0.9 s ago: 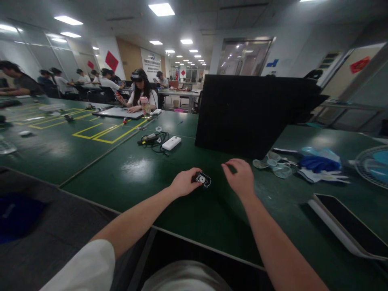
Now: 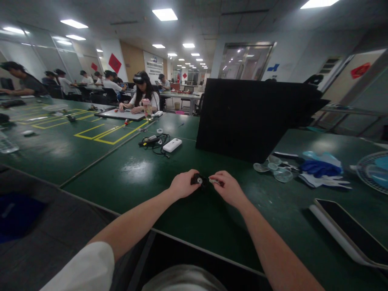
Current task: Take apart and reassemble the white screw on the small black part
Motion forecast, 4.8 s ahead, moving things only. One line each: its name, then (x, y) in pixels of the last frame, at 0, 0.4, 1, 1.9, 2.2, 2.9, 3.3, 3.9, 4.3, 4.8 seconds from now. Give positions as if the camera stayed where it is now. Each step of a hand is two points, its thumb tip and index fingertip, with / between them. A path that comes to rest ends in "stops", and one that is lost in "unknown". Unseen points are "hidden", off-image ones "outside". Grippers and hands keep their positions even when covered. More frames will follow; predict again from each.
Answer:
small black plastic housing: (198, 179) (199, 181) (199, 181) (197, 179) (197, 178) (165, 166) (158, 163) (158, 162) (175, 161) (208, 174)
flat round white gear: (199, 181) (201, 182) (200, 182) (200, 181) (199, 180) (183, 178) (174, 176) (174, 176) (192, 180) (214, 184)
white plastic screw: (214, 181) (209, 184) (207, 184) (206, 181) (205, 180) (170, 168) stops
left hand: (199, 184)/(199, 174) (201, 186)/(201, 175) (202, 186)/(201, 176) (199, 184)/(198, 174) (199, 184)/(198, 174) (164, 172)/(170, 163) (158, 167)/(161, 157) (163, 161)/(157, 156) (176, 158)/(171, 154) (211, 171)/(205, 166)
right hand: (215, 183)/(210, 178) (211, 185)/(206, 184) (209, 185)/(206, 185) (260, 170)/(239, 167) (257, 170)/(239, 168) (256, 171)/(240, 169) (256, 171)/(239, 169) (212, 186)/(210, 177) (201, 191)/(197, 187) (214, 185)/(215, 182)

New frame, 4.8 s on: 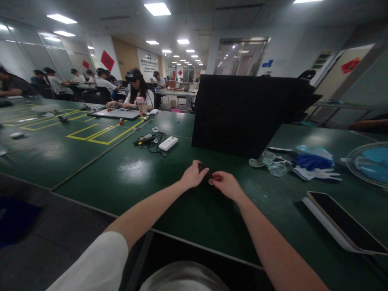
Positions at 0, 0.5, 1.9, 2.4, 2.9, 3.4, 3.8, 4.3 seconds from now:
small black plastic housing: (204, 171) (212, 170) (195, 179) (196, 178) (192, 175) (192, 174) (194, 177) (194, 179)
flat round white gear: (211, 181) (219, 184) (200, 180) (198, 179) (194, 176) (193, 175) (196, 179) (197, 180)
white plastic screw: (167, 164) (167, 164) hidden (210, 178) (221, 180) (214, 178) (207, 177) (202, 181)
left hand: (207, 168)/(201, 164) (211, 164)/(208, 163) (198, 185)/(198, 174) (197, 184)/(196, 173) (193, 180)/(193, 170) (192, 179)/(192, 170) (195, 182)/(194, 172) (196, 184)/(196, 174)
right hand: (210, 182)/(211, 179) (220, 181)/(219, 180) (204, 182)/(200, 182) (213, 179)/(207, 174) (220, 181)/(220, 179) (226, 178)/(229, 180) (211, 177)/(210, 178) (205, 181)/(205, 183)

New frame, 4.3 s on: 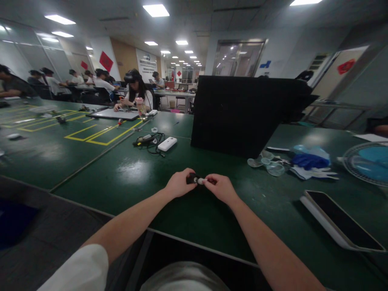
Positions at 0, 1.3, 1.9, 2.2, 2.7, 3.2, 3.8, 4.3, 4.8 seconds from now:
small black plastic housing: (193, 179) (192, 177) (165, 165) (158, 164) (147, 161) (159, 155) (221, 178) (217, 171) (189, 169)
flat round white gear: (196, 180) (195, 178) (182, 177) (175, 177) (164, 176) (164, 176) hidden hidden (202, 182)
white plastic screw: (201, 181) (201, 179) (171, 166) (160, 167) (161, 166) (161, 166) (161, 166) (161, 166) hidden
left hand: (196, 185)/(195, 174) (194, 183)/(193, 172) (166, 169)/(167, 159) (153, 168)/(160, 162) (148, 165)/(148, 156) (160, 156)/(154, 152) (222, 182)/(217, 173) (217, 169)/(213, 163) (189, 173)/(187, 163)
right hand: (204, 181)/(204, 183) (246, 165)/(230, 166) (246, 165)/(230, 166) (245, 165)/(230, 166) (245, 165)/(230, 166) (246, 165)/(230, 165) (253, 167)/(232, 165) (243, 161)/(231, 167) (201, 185)/(199, 183)

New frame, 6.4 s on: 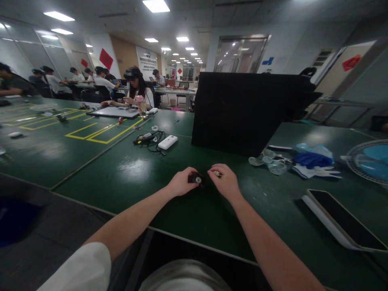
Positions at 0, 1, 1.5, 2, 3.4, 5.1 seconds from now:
small black plastic housing: (196, 179) (194, 177) (194, 177) (194, 177) (193, 177) (146, 152)
flat round white gear: (198, 179) (196, 178) (197, 179) (196, 178) (196, 178) (163, 170)
white plastic screw: (216, 173) (203, 178) (204, 180) (203, 179) (202, 177) (155, 164)
left hand: (197, 185)/(197, 173) (196, 183)/(195, 172) (198, 184)/(196, 173) (196, 184)/(195, 173) (196, 184)/(194, 173) (148, 151)/(141, 148)
right hand: (210, 172)/(210, 173) (204, 179)/(203, 180) (209, 171)/(208, 172) (252, 165)/(232, 163) (250, 165)/(232, 164) (249, 164)/(231, 163)

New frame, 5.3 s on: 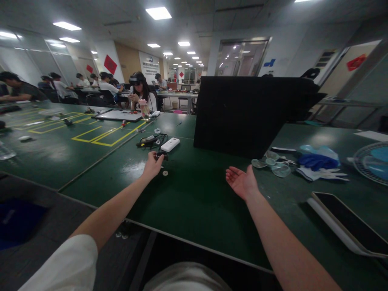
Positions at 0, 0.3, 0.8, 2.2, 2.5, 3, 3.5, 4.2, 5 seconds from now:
small black plastic housing: (160, 157) (184, 165) (221, 176) (194, 176) (194, 177) (196, 180) (193, 177) (195, 180) (195, 179)
flat round white gear: (165, 173) hidden hidden hidden (199, 178) (199, 181) (194, 178) (198, 181) (198, 181)
white plastic screw: (158, 166) (158, 166) (158, 166) (158, 166) (172, 169) (195, 173) (218, 177) (205, 181) (204, 182)
left hand: (162, 155)/(157, 152) (187, 166)/(181, 160) (226, 179)/(220, 171) (192, 180)/(192, 169) (195, 183)/(195, 172) (197, 185)/(197, 174) (193, 181)/(192, 171) (197, 185)/(196, 175) (197, 185)/(197, 175)
right hand: (251, 166)/(233, 166) (252, 167)/(234, 166) (256, 167)/(236, 167) (209, 189)/(212, 192) (205, 180)/(200, 179) (208, 173)/(208, 170) (216, 180)/(219, 176) (205, 183)/(203, 183) (256, 167)/(230, 163)

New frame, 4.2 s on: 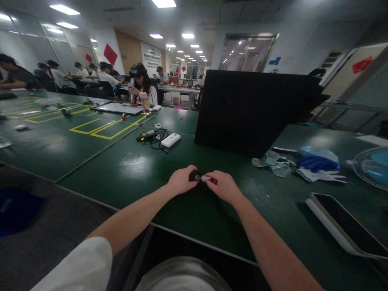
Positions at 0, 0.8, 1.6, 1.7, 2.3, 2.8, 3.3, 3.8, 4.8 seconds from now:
small black plastic housing: (195, 176) (195, 176) (175, 166) (167, 163) (153, 157) (175, 159) (210, 169) (220, 171) (196, 174)
flat round white gear: (198, 177) (198, 177) (177, 167) (175, 168) (160, 170) (160, 170) (160, 170) (160, 170) (204, 175)
white plastic screw: (206, 178) (204, 178) (183, 168) (173, 165) (163, 162) hidden hidden hidden hidden
left hand: (197, 181)/(197, 171) (197, 182)/(197, 172) (176, 171)/(178, 161) (166, 167)/(169, 157) (152, 161)/(154, 152) (177, 160)/(172, 154) (210, 173)/(206, 165) (221, 172)/(217, 164) (197, 180)/(197, 169)
right hand: (205, 180)/(203, 180) (257, 166)/(231, 161) (247, 163)/(228, 163) (247, 163)/(228, 163) (246, 164)/(229, 163) (247, 164)/(229, 164) (261, 167)/(241, 163) (256, 162)/(243, 164) (208, 179)/(203, 176)

